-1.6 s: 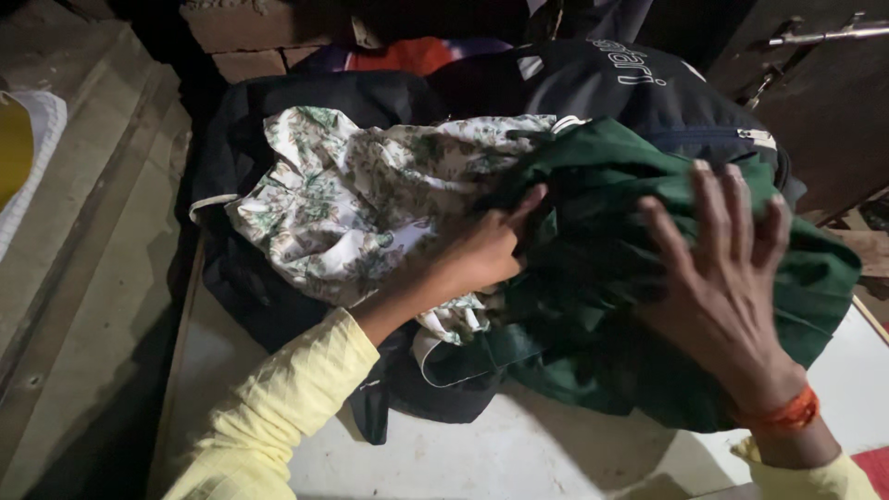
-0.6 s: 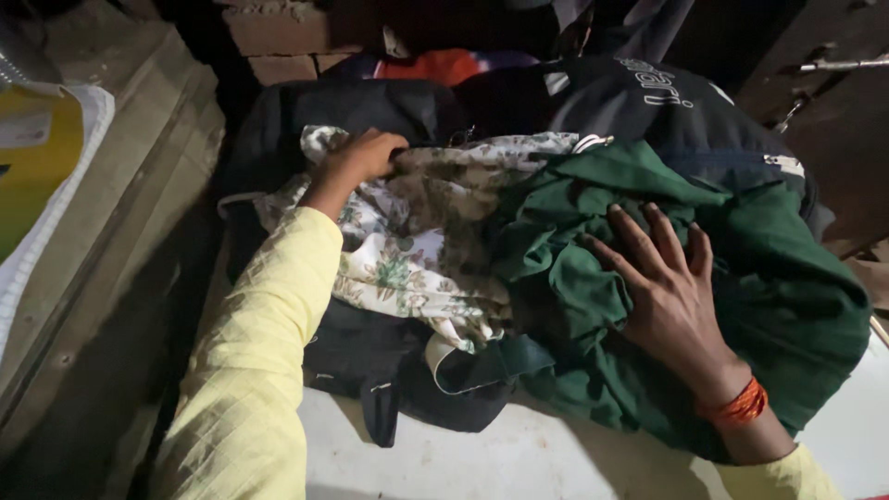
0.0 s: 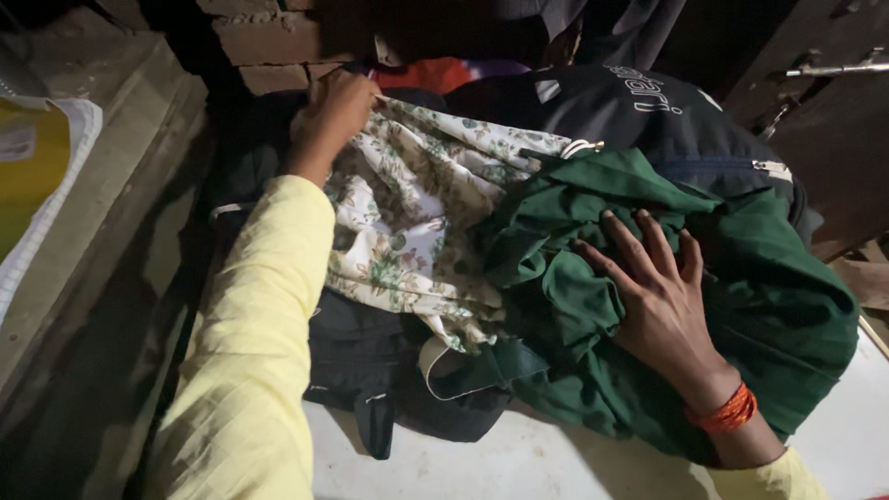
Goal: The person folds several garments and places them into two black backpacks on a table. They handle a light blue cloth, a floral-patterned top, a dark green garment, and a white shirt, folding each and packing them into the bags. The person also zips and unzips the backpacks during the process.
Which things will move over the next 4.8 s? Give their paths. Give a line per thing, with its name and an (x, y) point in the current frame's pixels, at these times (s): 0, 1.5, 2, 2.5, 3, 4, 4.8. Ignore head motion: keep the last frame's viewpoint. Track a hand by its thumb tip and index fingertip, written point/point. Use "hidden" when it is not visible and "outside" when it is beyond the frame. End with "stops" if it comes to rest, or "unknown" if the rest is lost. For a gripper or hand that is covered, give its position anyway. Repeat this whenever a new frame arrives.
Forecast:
dress with floral top and dark green skirt: (556, 264) (554, 264) (539, 250) (646, 270) (653, 283) (656, 282) (591, 244)
left hand: (362, 104)/(373, 100) (326, 176)/(310, 163) (243, 76)/(259, 70) (768, 277)/(763, 257) (704, 391)/(760, 301) outside/(804, 410) (425, 146)/(407, 130)
right hand: (605, 305)/(581, 241) (603, 300)/(575, 236) (586, 302)/(574, 222) (591, 351)/(599, 268) (615, 359)/(641, 282) (662, 366)/(687, 300) (618, 321)/(593, 261)

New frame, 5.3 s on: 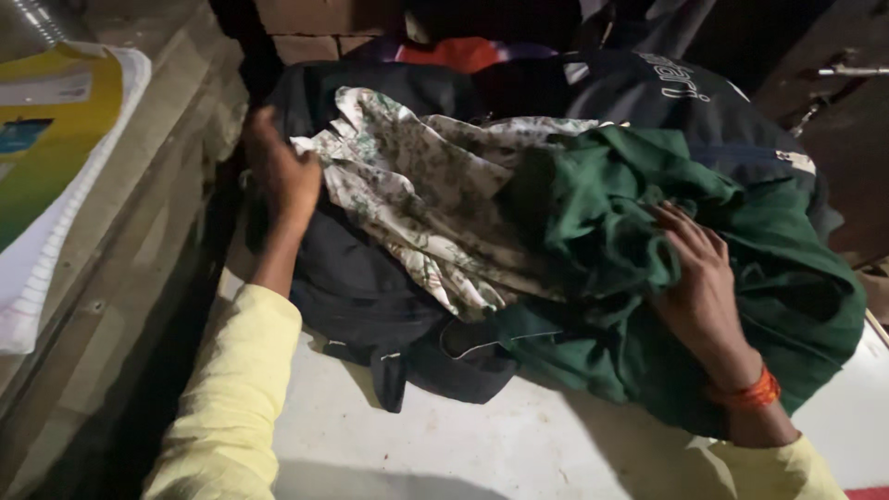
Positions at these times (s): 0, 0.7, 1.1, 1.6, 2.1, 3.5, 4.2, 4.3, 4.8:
dress with floral top and dark green skirt: (583, 250) (594, 247) (596, 246) (614, 234) (632, 223) (633, 224) (624, 220) (620, 229) (595, 243)
left hand: (313, 146)/(285, 122) (422, 233)/(443, 221) (440, 182)/(456, 183) (402, 109)/(438, 111) (430, 51)/(444, 30) outside (541, 178)/(565, 143) (532, 242)/(531, 212) (502, 262)/(505, 249)
right hand: (647, 283)/(647, 225) (701, 257)/(697, 241) (701, 253)/(701, 238) (742, 228)/(736, 226) (764, 233)/(766, 207) (757, 251)/(757, 216) (758, 243)/(751, 236) (763, 239)/(755, 232) (656, 273)/(674, 202)

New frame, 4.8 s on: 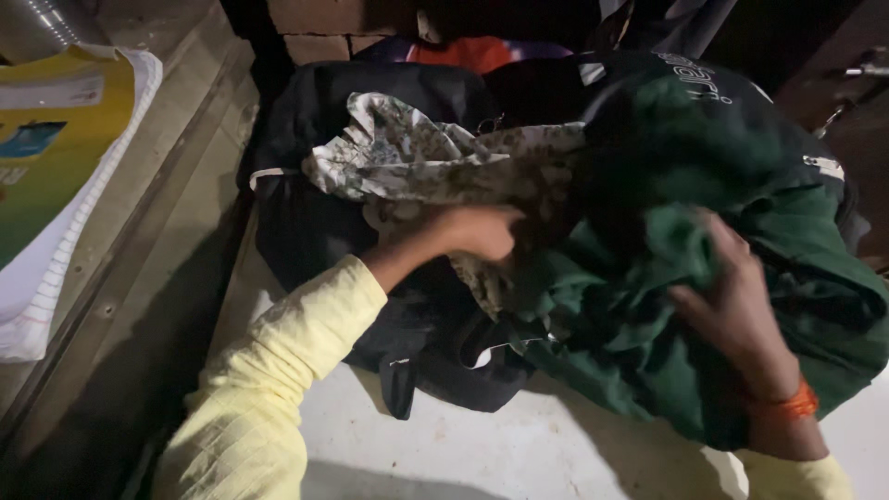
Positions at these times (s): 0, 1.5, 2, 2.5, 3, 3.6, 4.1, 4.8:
dress with floral top and dark green skirt: (611, 250) (595, 240) (623, 238) (695, 284) (705, 282) (719, 307) (689, 294) (677, 296)
left hand: (514, 264)/(518, 252) (340, 79)/(335, 76) (541, 22)/(561, 6) (818, 392)/(837, 353) (670, 386)/(732, 312) (666, 396)/(711, 330) (661, 398)/(714, 321) (631, 419)/(684, 334)
right hand: (673, 284)/(695, 212) (603, 306)/(615, 215) (594, 306)/(604, 242) (643, 360)/(687, 298) (696, 344)/(739, 283) (730, 337)/(789, 260) (716, 279)/(799, 187) (700, 264)/(770, 254)

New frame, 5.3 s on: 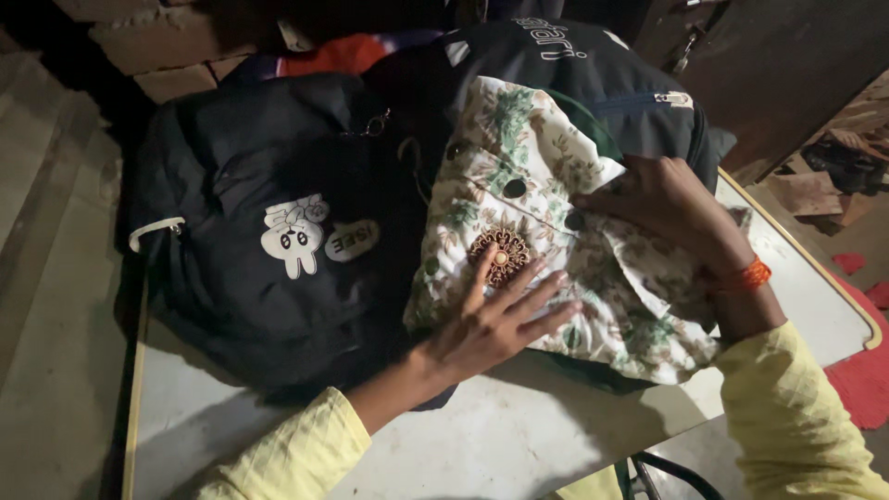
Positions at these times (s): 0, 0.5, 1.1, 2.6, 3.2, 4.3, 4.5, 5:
dress with floral top and dark green skirt: (563, 243) (565, 234) (584, 187) (585, 200) (572, 203) stops
left hand: (530, 311)/(574, 300) (533, 327)/(573, 313) (500, 186)/(548, 166) (597, 251)/(609, 175) (584, 245)/(594, 172) (526, 261)/(515, 236) (509, 243)/(486, 227) (502, 222)/(475, 190)
right hand: (585, 208)/(612, 182) (647, 213)/(638, 165) (648, 180)/(663, 164) (632, 161)/(752, 72) (601, 135)/(640, 75) (612, 218)/(654, 154) (614, 216)/(651, 160) (608, 230)/(628, 175)

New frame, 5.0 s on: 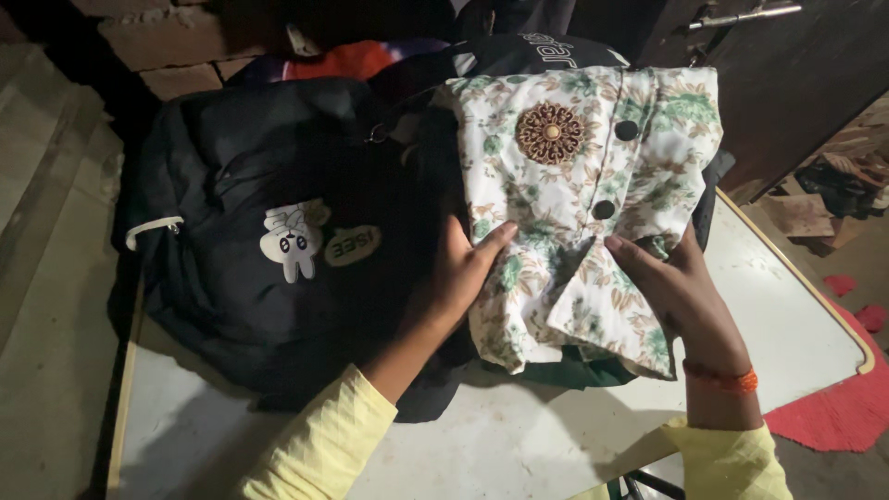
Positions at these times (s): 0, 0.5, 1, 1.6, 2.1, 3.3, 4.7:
dress with floral top and dark green skirt: (583, 215) (579, 231) (607, 169) (595, 189) (581, 161) (586, 184) (736, 281)
left hand: (509, 228)/(483, 195) (527, 249)/(520, 223) (536, 177)/(509, 139) (510, 222)/(494, 190) (541, 220)/(555, 155) (576, 208)/(593, 158) (577, 278)/(598, 189)
right hand: (615, 241)/(636, 188) (609, 251)/(608, 221) (611, 206)/(625, 168) (593, 225)/(616, 188) (567, 220)/(613, 161) (593, 201)/(595, 168) (803, 273)/(799, 258)

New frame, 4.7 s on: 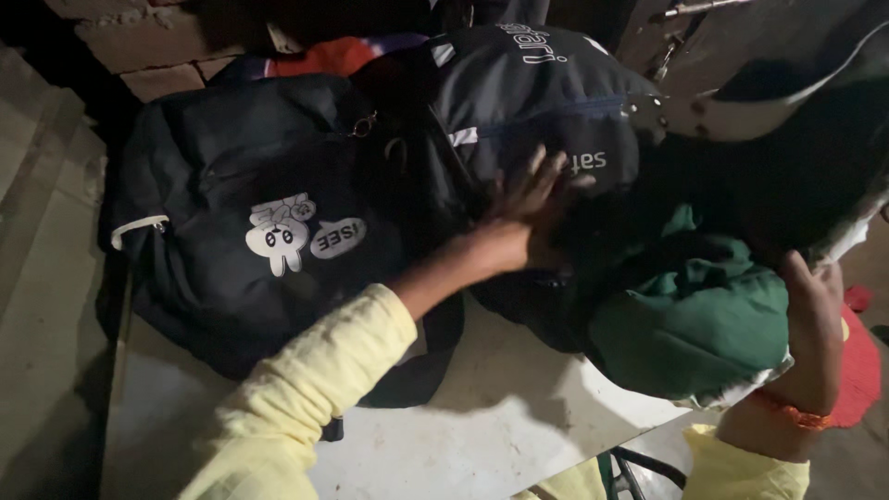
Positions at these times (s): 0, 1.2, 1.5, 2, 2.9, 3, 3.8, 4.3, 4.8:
dress with floral top and dark green skirt: (722, 264) (658, 224) (507, 268) (650, 160) (601, 180) (600, 187) (633, 186) (597, 177) (580, 187)
black Safari backpack: (542, 160) hidden hidden hidden (598, 149) (604, 156) (593, 153) (593, 150) (587, 138)
right hand: (787, 254)/(784, 239) (679, 285)/(691, 211) (572, 306)/(558, 236) (715, 127)/(704, 82) (580, 95)/(604, 38) (593, 87)/(616, 37) (494, 115)/(505, 96) (488, 95)/(502, 76) (477, 98)/(492, 76)

